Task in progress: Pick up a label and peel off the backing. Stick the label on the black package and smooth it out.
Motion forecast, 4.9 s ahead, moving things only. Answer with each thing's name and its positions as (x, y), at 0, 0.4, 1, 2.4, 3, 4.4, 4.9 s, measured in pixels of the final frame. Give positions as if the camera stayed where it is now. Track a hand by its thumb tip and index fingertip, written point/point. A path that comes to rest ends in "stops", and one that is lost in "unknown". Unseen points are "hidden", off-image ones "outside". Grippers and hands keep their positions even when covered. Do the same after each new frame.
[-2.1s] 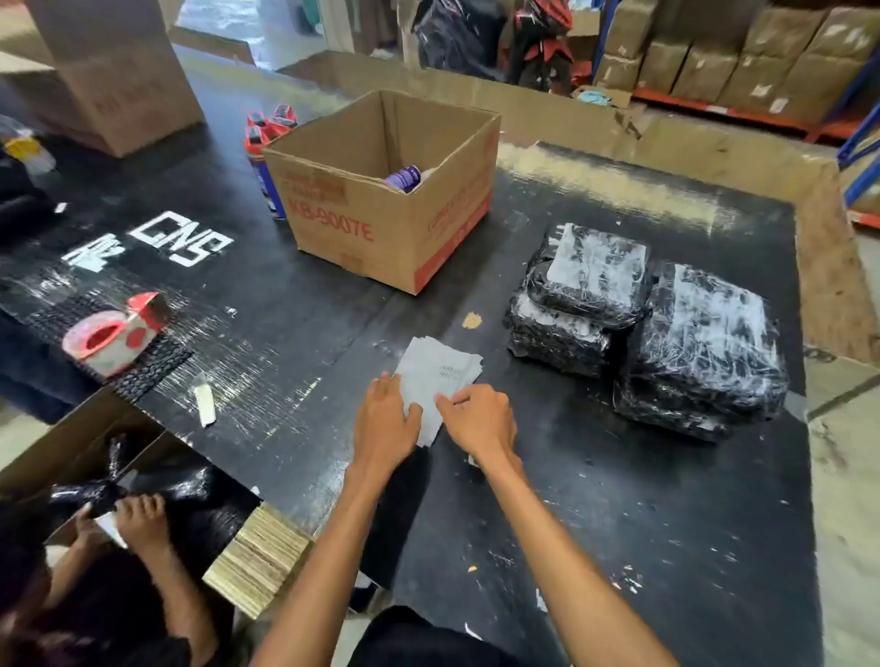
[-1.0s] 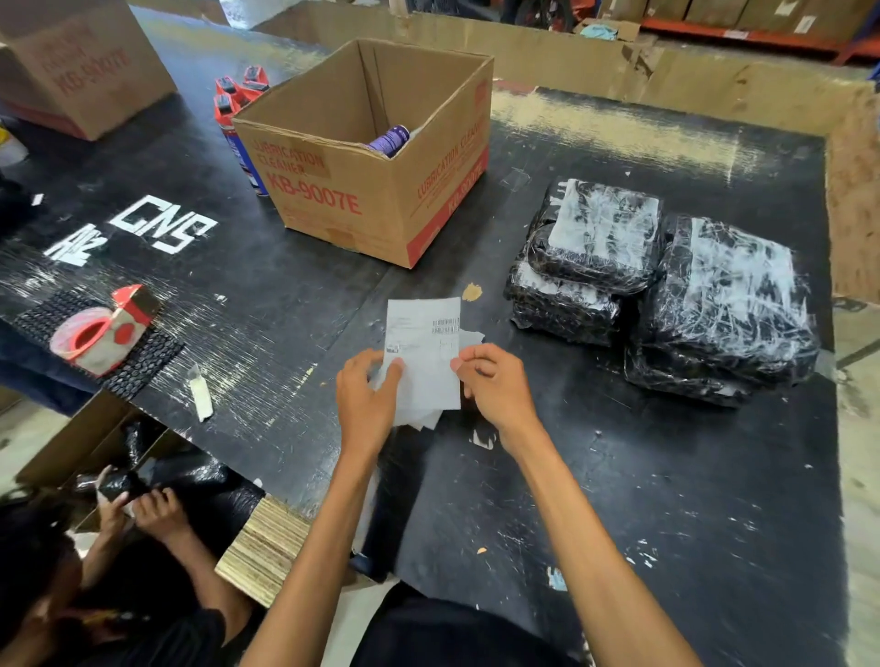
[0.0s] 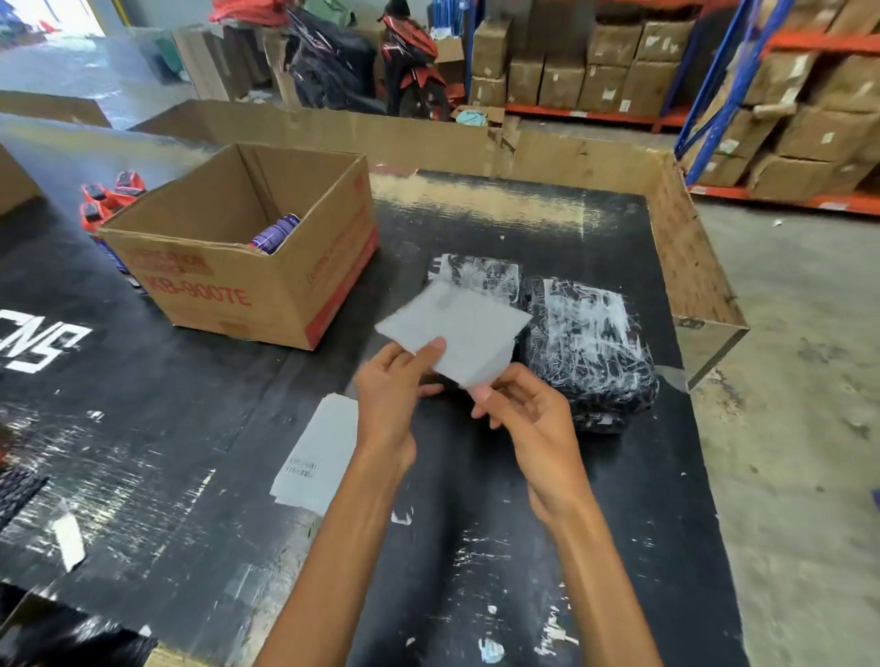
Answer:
white shipping label: (457, 330) (512, 380) (526, 379) (450, 428) (605, 326) (608, 329) (701, 379)
black plastic-wrapped package: (588, 340) (588, 340) (588, 340) (588, 340) (588, 340) (588, 340) (676, 377)
left hand: (442, 344)/(433, 338) (468, 360)/(505, 365) (476, 382)/(490, 387) (404, 409)/(414, 421) (531, 401)/(545, 368) (568, 308)/(524, 271) (636, 343)/(593, 282)
right hand: (474, 390)/(472, 388) (500, 386)/(500, 387) (507, 395)/(507, 400) (515, 398)/(461, 439) (602, 299)/(601, 291) (611, 319)/(637, 289) (717, 355)/(763, 313)

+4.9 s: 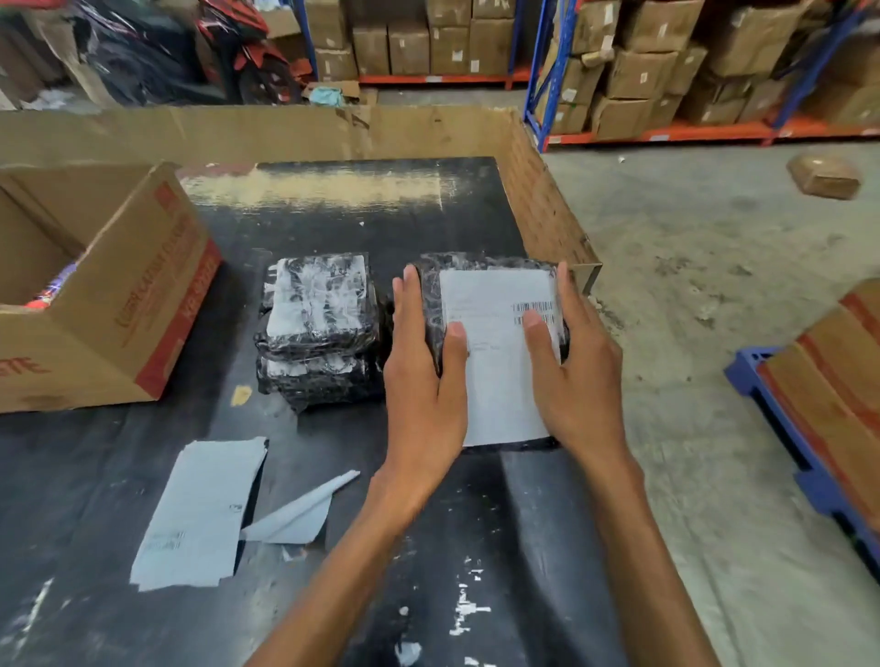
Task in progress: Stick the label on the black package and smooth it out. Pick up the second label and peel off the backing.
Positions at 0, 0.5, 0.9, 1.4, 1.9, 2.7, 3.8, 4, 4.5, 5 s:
white shipping label: (498, 355) (525, 488) (484, 517) stops
white shipping label: (199, 512) (199, 512) (199, 512) (217, 498) (211, 497) (208, 383) (349, 415) (350, 421) (305, 468) (240, 449)
black plastic-wrapped package: (492, 351) (525, 494) (471, 533) stops
left hand: (458, 322)/(408, 268) (492, 453)/(459, 416) (266, 506)/(251, 463) (195, 531)/(157, 529) (167, 503)/(131, 478) (241, 404)/(234, 385) (283, 437)/(286, 412) (285, 439)/(284, 411) (212, 431)/(241, 442) (161, 478)/(187, 479)
right hand: (538, 314)/(569, 263) (549, 450)/(568, 414) (340, 469)/(335, 447) (235, 485)/(242, 483) (153, 478)/(153, 466) (276, 411)/(265, 409) (294, 429)/(286, 419) (296, 433)/(289, 422) (353, 463)/(334, 430) (468, 420)/(462, 393)

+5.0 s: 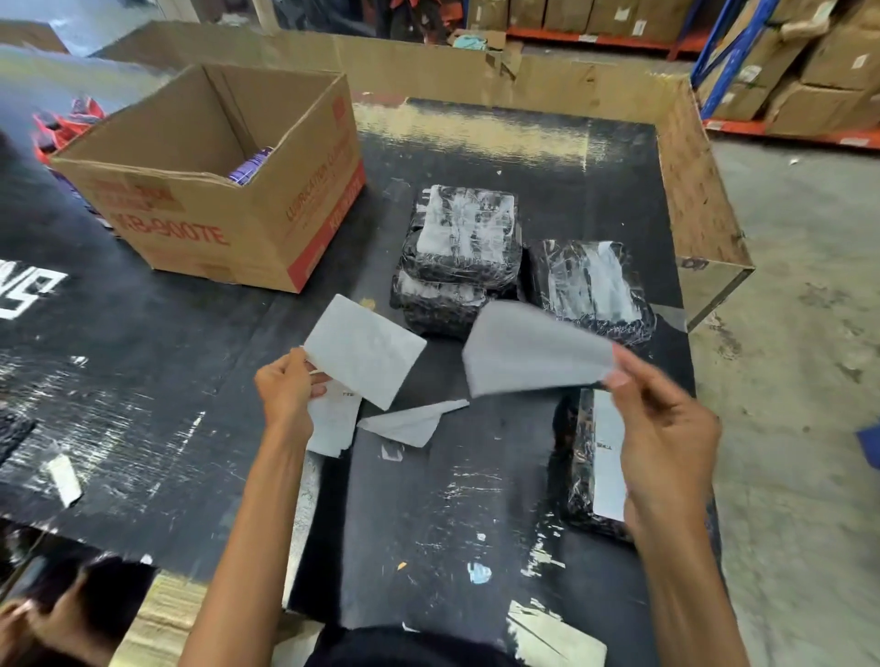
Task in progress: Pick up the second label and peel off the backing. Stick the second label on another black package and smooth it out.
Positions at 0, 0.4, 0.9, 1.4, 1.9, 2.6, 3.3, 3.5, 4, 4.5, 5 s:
white shipping label: (363, 351) (306, 342) (447, 378) (487, 312) (473, 189) (459, 200) (462, 220) (462, 221) (527, 345) (522, 439) (493, 415)
curled label backing paper: (533, 351) (414, 396) (441, 455) stops
black plastic-wrapped package: (465, 234) (465, 234) (465, 234) (465, 234) (465, 234) (465, 234) (463, 231) (462, 234) (525, 348) (520, 441) (494, 421)
left hand: (303, 354)/(323, 360) (257, 352)/(279, 344) (429, 392)/(443, 404) (452, 395)/(451, 383) (419, 228)/(437, 255) (423, 232)/(408, 244) (448, 206)/(414, 177) (438, 209)/(415, 181) (494, 325)/(462, 277) (491, 424)/(471, 385) (472, 389)/(445, 349)
right hand: (612, 372)/(619, 342) (448, 449)/(437, 435) (515, 314)/(457, 368) (527, 288)/(520, 290) (513, 191)/(515, 191) (485, 218)/(522, 196) (492, 205)/(514, 175) (496, 202)/(513, 175) (568, 316)/(590, 261) (553, 413)/(571, 365) (526, 402)/(552, 365)

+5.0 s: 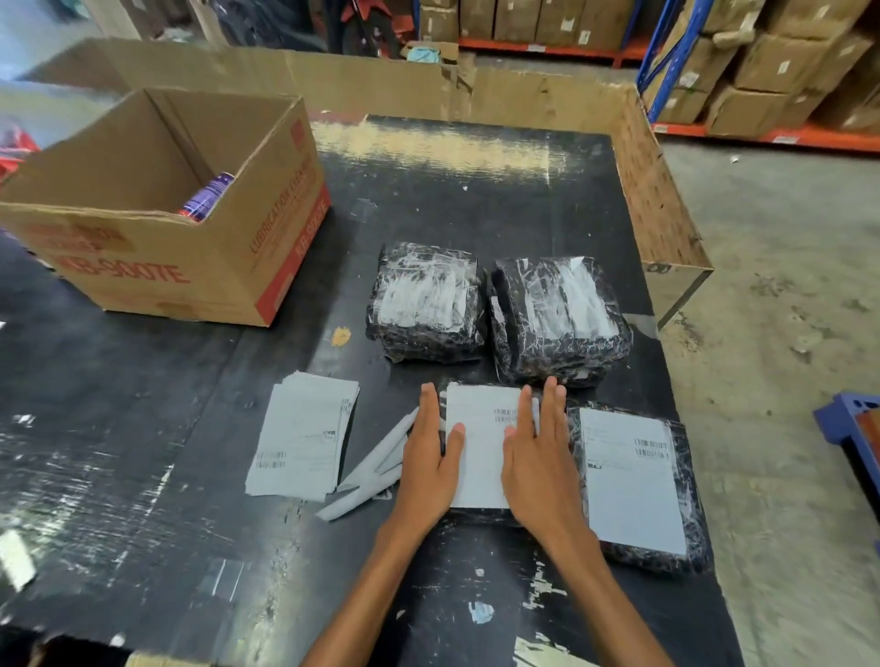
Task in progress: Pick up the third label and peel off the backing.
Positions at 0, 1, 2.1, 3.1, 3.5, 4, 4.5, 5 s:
white shipping label: (303, 436) (314, 430) (398, 274) (441, 314) (499, 321) (525, 345) (398, 371) (323, 353)
curled label backing paper: hidden hidden hidden hidden hidden hidden (476, 376) (524, 342)
left hand: (459, 419)/(428, 379) (311, 445)/(238, 411) (356, 319)/(350, 324) (404, 333)/(399, 332) (451, 341)/(472, 327) (463, 361)/(476, 353) (356, 351)/(379, 349) (266, 354)/(283, 371)
right hand: (514, 428)/(537, 387) (323, 421)/(323, 417) (457, 350)/(454, 341) (485, 345)/(484, 350) (487, 350)/(487, 359) (476, 362)/(477, 368) (524, 390)/(543, 396) (546, 407)/(545, 423)

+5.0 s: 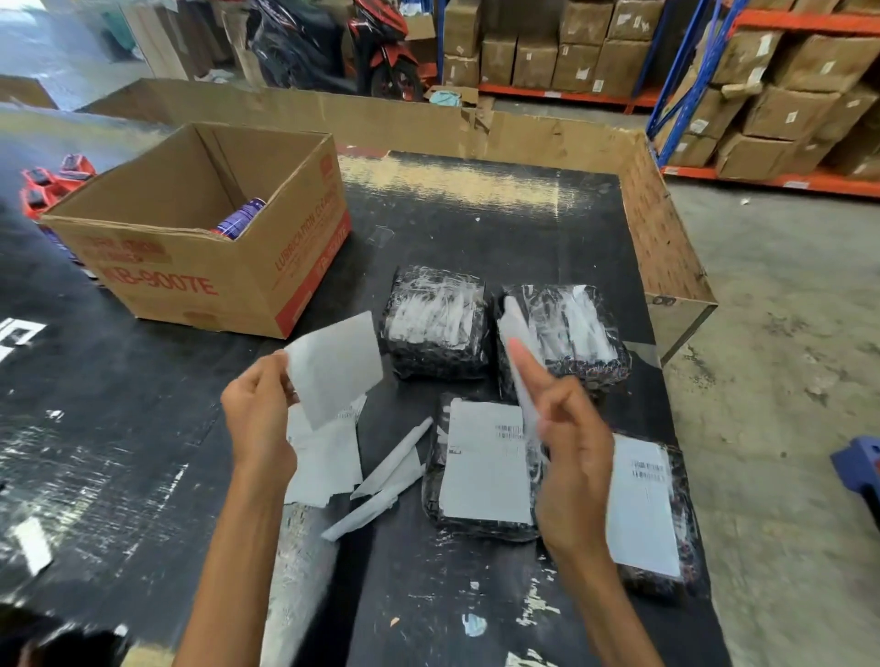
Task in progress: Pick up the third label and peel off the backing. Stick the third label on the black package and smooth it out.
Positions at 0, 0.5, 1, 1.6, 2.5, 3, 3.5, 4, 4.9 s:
white shipping label: (334, 364) (315, 393) (442, 377) (592, 286) (566, 314) (563, 322) (576, 315) (644, 463) (658, 480)
curled label backing paper: (520, 355) (383, 466) (387, 477) (394, 490) stops
black plastic-wrapped package: (571, 333) (571, 333) (571, 333) (571, 333) (571, 333) (571, 333) (570, 322) (641, 474) (656, 490)
left hand: (284, 358)/(298, 375) (259, 366)/(286, 382) (457, 437)/(452, 408) (530, 331)/(527, 342) (539, 330)/(528, 346) (547, 314)/(527, 279) (550, 304)/(511, 274) (614, 435)/(571, 379) (295, 459)/(280, 446)
right hand: (537, 414)/(535, 427) (380, 474)/(372, 456) (462, 346)/(463, 359) (610, 275)/(601, 258) (568, 310)/(592, 281) (573, 305)/(576, 278) (606, 294)/(635, 271) (691, 449)/(721, 411) (359, 435)/(374, 452)

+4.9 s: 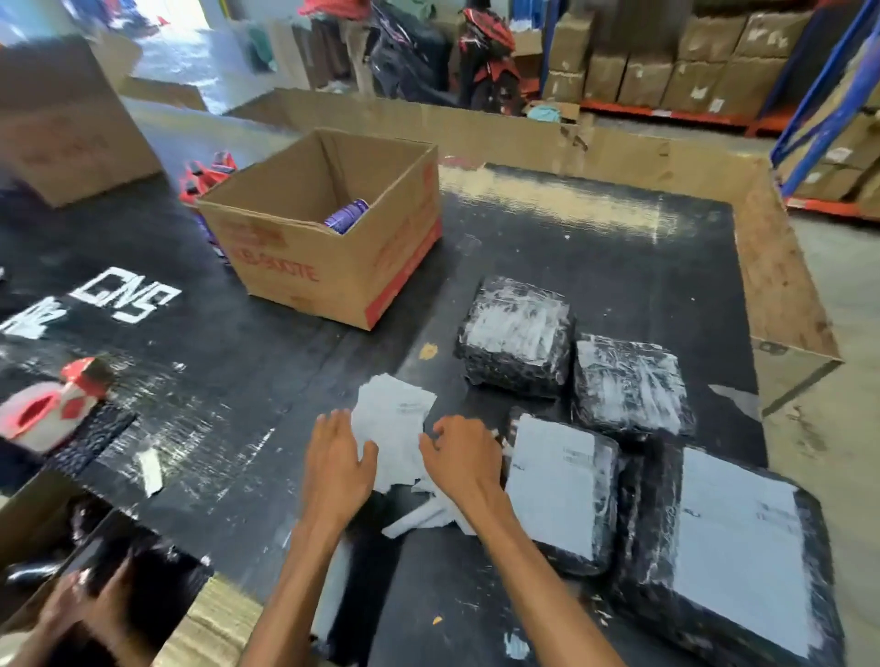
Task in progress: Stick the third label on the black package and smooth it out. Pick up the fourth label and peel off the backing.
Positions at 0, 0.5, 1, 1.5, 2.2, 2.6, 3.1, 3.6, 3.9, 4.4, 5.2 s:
white shipping label: (390, 429) (391, 425) (392, 399) (496, 326) (566, 293) (562, 326) (604, 369) (576, 438) (572, 440) (560, 424) (570, 424)
left hand: (366, 443)/(353, 429) (381, 458)/(338, 425) (387, 446)/(351, 406) (485, 319)/(495, 320) (554, 286)/(557, 293) (552, 314)/(525, 316) (567, 356)/(593, 346) (582, 378)/(600, 367) (577, 378)/(594, 363) (575, 379)/(587, 358) (577, 387)/(588, 364)
right hand: (427, 432)/(438, 450) (417, 422)/(423, 426) (430, 399)/(426, 402) (540, 369)/(536, 351) (551, 378)/(550, 385) (578, 367)/(573, 381) (589, 371)/(585, 388) (604, 375)/(603, 386) stops

